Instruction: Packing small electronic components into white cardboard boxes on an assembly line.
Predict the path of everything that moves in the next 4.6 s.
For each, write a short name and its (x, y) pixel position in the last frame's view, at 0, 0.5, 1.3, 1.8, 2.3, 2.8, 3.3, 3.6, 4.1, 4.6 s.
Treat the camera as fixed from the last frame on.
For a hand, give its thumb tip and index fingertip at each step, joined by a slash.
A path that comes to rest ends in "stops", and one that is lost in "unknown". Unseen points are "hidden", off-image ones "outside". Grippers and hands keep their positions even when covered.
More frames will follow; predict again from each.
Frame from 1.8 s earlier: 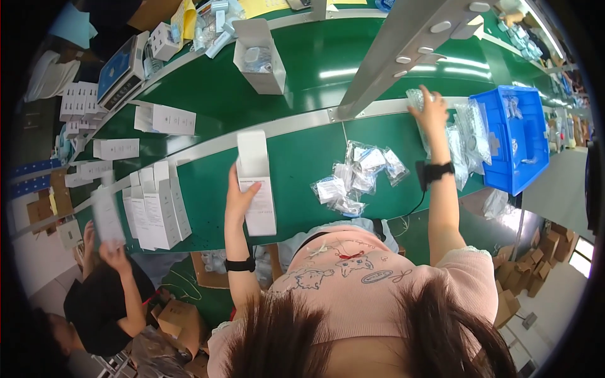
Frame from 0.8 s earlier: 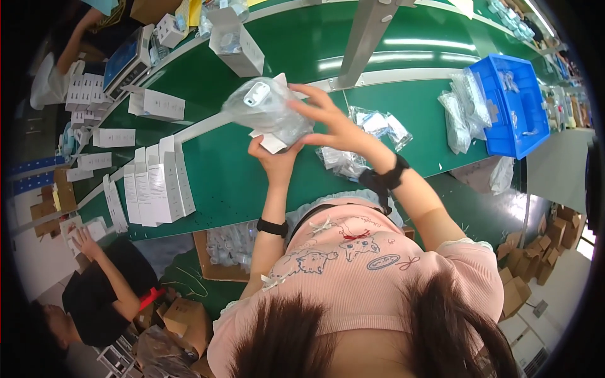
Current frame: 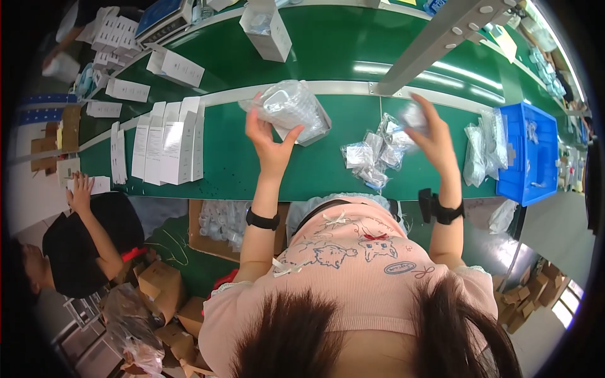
white cardboard box: (301, 118) (302, 119) (320, 35) (323, 12) stops
white cardboard box: (192, 140) (192, 140) (193, 126) (291, 153) (310, 123) (318, 111) (306, 120) (310, 120) (306, 120) (316, 77)
bubble-wrapped device: (286, 107) (291, 119) (328, 24) outside outside hidden hidden hidden hidden hidden
bubble-wrapped device: (474, 156) (474, 156) (474, 156) (474, 156) (469, 147) (375, 81) (314, 118) (315, 120) (308, 120) (321, 74)
small clear accessory bag: (411, 118) (307, 122) hidden hidden hidden hidden hidden hidden hidden hidden
small clear accessory bag: hidden hidden hidden hidden hidden (424, 130) (424, 130) (403, 131) (318, 120) hidden
left hand: (302, 127)/(258, 108) (294, 130)/(288, 125) (209, 131)/(189, 106) (306, 145)/(293, 109) (337, 136)/(311, 89) (340, 128)/(308, 101) (334, 140)/(296, 127) (322, 140)/(302, 123) (298, 124)/(289, 123) (184, 138)/(163, 120)
right hand: (406, 132)/(413, 100) (316, 130)/(319, 116) (318, 52)/(341, 19) (397, 96)/(399, 87) (466, 145)/(479, 131) (384, 78)/(410, 54) (390, 117)/(405, 103) (404, 133)/(411, 127) (322, 154)/(314, 138) (328, 93)/(336, 52)

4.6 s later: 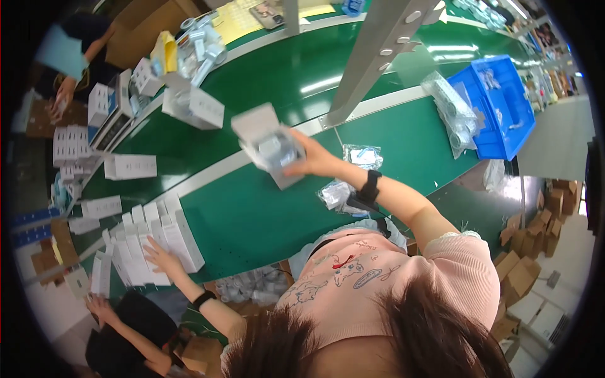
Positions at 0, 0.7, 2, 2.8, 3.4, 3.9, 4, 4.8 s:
white cardboard box: (271, 148) (175, 153) stops
white cardboard box: (183, 236) (177, 224) (310, 216) (273, 191) (277, 198) (267, 201) (271, 201) (262, 79)
white cardboard box: hidden hidden (216, 242) (216, 242) (216, 242) (216, 242) (216, 242) (268, 219)
bubble-wrapped device: (274, 148) (243, 92) (243, 92) hidden hidden hidden hidden hidden
bubble-wrapped device: (451, 112) (451, 112) (316, 176) (279, 192) (277, 200) (269, 208) (271, 204) (260, 79)
small clear accessory bag: hidden hidden (380, 189) (380, 189) (311, 203) (280, 210) (288, 207) (271, 80)
left hand: (178, 244)/(152, 236) (199, 238)/(166, 231) (326, 213)/(290, 204) (298, 207)/(262, 211) (269, 206)/(264, 208) (260, 207)/(246, 203) (240, 213)/(214, 207) (283, 223)/(262, 199)
right hand: (288, 172)/(279, 124) (367, 145)/(354, 131) (325, 180)/(336, 157) (364, 166)/(357, 146) (318, 199)/(311, 185) (296, 223)/(274, 207) (299, 222)/(276, 197) (267, 83)/(277, 50)

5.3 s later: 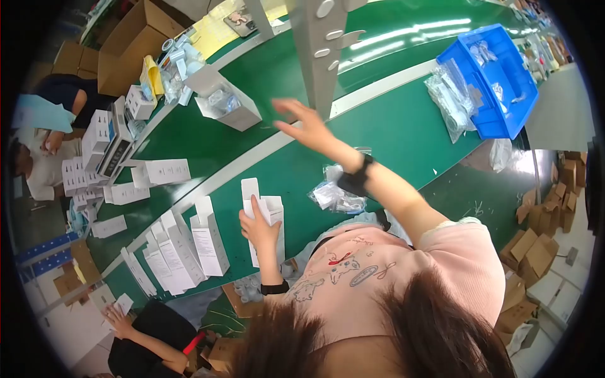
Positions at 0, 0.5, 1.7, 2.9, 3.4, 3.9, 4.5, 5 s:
white cardboard box: (265, 224) (280, 217) (263, 178) (267, 189) (251, 121) (239, 94) stops
white cardboard box: (209, 239) (209, 239) (209, 239) (209, 239) (232, 231) (277, 227) (285, 196) (317, 203)
bubble-wrapped device: (449, 102) (472, 123) (276, 215) (257, 220) (252, 129) (257, 80) hidden hidden
bubble-wrapped device: hidden hidden (461, 100) (461, 100) (461, 100) (461, 100) (456, 106) (343, 171)
small clear accessory bag: hidden (338, 227) (338, 227) (259, 228) hidden hidden hidden hidden
left hand: (279, 223)/(251, 198) (296, 224)/(262, 206) (292, 217)/(252, 233) (249, 230)/(240, 226) (242, 231)/(222, 214) (284, 226)/(262, 200) (311, 207)/(270, 185) (333, 219)/(291, 206)
right hand: (284, 123)/(282, 104) (458, 127)/(466, 109) (300, 207)/(295, 189) (282, 238)/(265, 233) (257, 153)/(253, 113) (342, 149)/(336, 136) (444, 107)/(448, 89) (351, 155)/(371, 108)

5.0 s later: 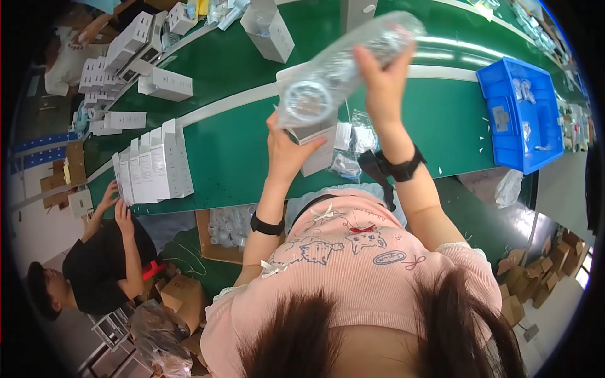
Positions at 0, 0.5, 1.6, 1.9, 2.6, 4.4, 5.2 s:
white cardboard box: (312, 132) (277, 131) (269, 127) (265, 135) (263, 133) (202, 34) (202, 34)
white cardboard box: hidden hidden hidden hidden (164, 171) (200, 154) (263, 141)
row of white cardboard boxes: (156, 167) (156, 167) (156, 167) (156, 167) (156, 167) (160, 160) (206, 143)
bubble-wrapped device: (345, 71) (281, 102) (278, 120) (268, 133) (265, 133) hidden hidden
small clear accessory bag: (342, 136) (342, 136) (342, 136) (343, 139) (288, 134) hidden hidden
small clear accessory bag: (365, 132) (365, 132) (365, 132) (365, 132) (365, 132) (365, 132) (373, 91)
small clear accessory bag: (346, 167) (346, 167) (346, 167) (346, 167) (346, 167) (346, 167) (359, 114)
left hand: (323, 141)/(285, 111) (301, 143)/(261, 129) (286, 147)/(250, 125) (274, 146)/(264, 138) (261, 142)/(254, 141) (151, 163)/(151, 160) (161, 188)/(156, 186)
right hand: (356, 52)/(384, 29) (284, 117)/(283, 83) (303, 123)/(304, 118) (326, 128)/(324, 115) (288, 154)/(282, 149) (207, 146)/(203, 128) (367, 121)/(370, 98)

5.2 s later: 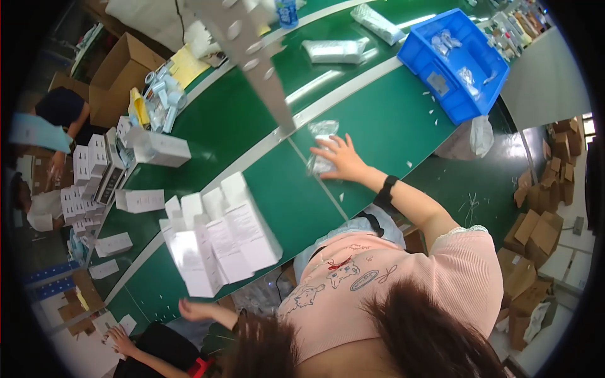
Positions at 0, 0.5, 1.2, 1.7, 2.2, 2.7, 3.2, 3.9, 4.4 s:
bubble-wrapped device: (336, 51) (336, 51) (386, 69) (389, 79) (395, 83) (392, 88) stops
bubble-wrapped device: (377, 25) (377, 17) (419, 92) stops
small clear accessory bag: (321, 164) (335, 156) (335, 156) (335, 156) (335, 156) (335, 156) hidden hidden hidden
bunch of small accessory bags: hidden (450, 39) (446, 41) (431, 53) (429, 60) (432, 58) (346, 149) stops
bunch of small accessory bags: hidden (470, 69) (470, 69) (470, 69) (470, 69) (470, 69) (470, 69) (443, 59) (436, 57)
left hand: (182, 297)/(178, 296) (356, 79)/(338, 63) (402, 86)/(401, 71) (409, 96)/(411, 81) (415, 101)/(417, 83) (375, 105)/(360, 94) (332, 115)/(323, 112) (351, 96)/(343, 93) (350, 106)/(343, 102)
right hand: (330, 169)/(322, 148) (385, 37)/(383, 19) (456, 31)/(457, 26) (431, 48)/(429, 38) (422, 54)/(417, 43) (447, 55)/(440, 37) (435, 58)/(427, 44) (440, 83)/(444, 94) (439, 78)/(439, 76)

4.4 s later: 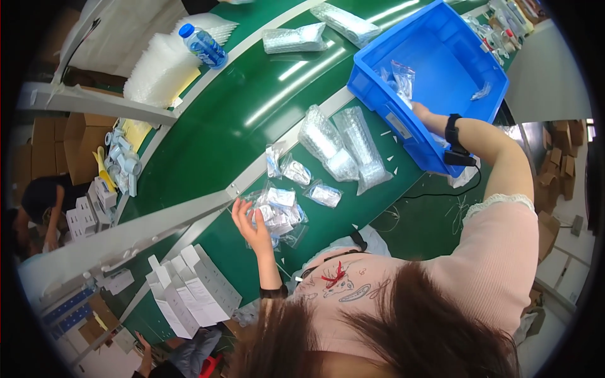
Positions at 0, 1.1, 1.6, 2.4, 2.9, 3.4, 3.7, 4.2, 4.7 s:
white cardboard box: (212, 282) (213, 276) (233, 261) (209, 270) (198, 244) (206, 244) (215, 243) (226, 260) (209, 258)
bubble-wrapped device: (295, 39) (295, 39) (295, 39) (295, 39) (295, 39) (291, 58) (293, 114) (219, 203) (223, 238)
bunch of small accessory bags: (402, 87) (280, 219) (290, 213) stops
clear plastic bag: hidden (234, 212) (199, 236) (228, 180) (401, 61) hidden hidden hidden hidden
left hand: (258, 207)/(252, 200) (221, 298)/(191, 292) (233, 294)/(198, 276) (198, 279)/(178, 270) (204, 264)/(173, 256) (210, 268)/(182, 267) (216, 268)/(187, 267) (228, 271)/(202, 281) (221, 278)/(197, 287)
right hand: (404, 114)/(407, 107) (287, 230)/(272, 199) (228, 303)/(206, 261) (236, 176)/(224, 163) (404, 82)/(407, 69) (219, 110)/(201, 96) (222, 140)/(213, 119) (193, 284)/(178, 279) (274, 181)/(268, 168)

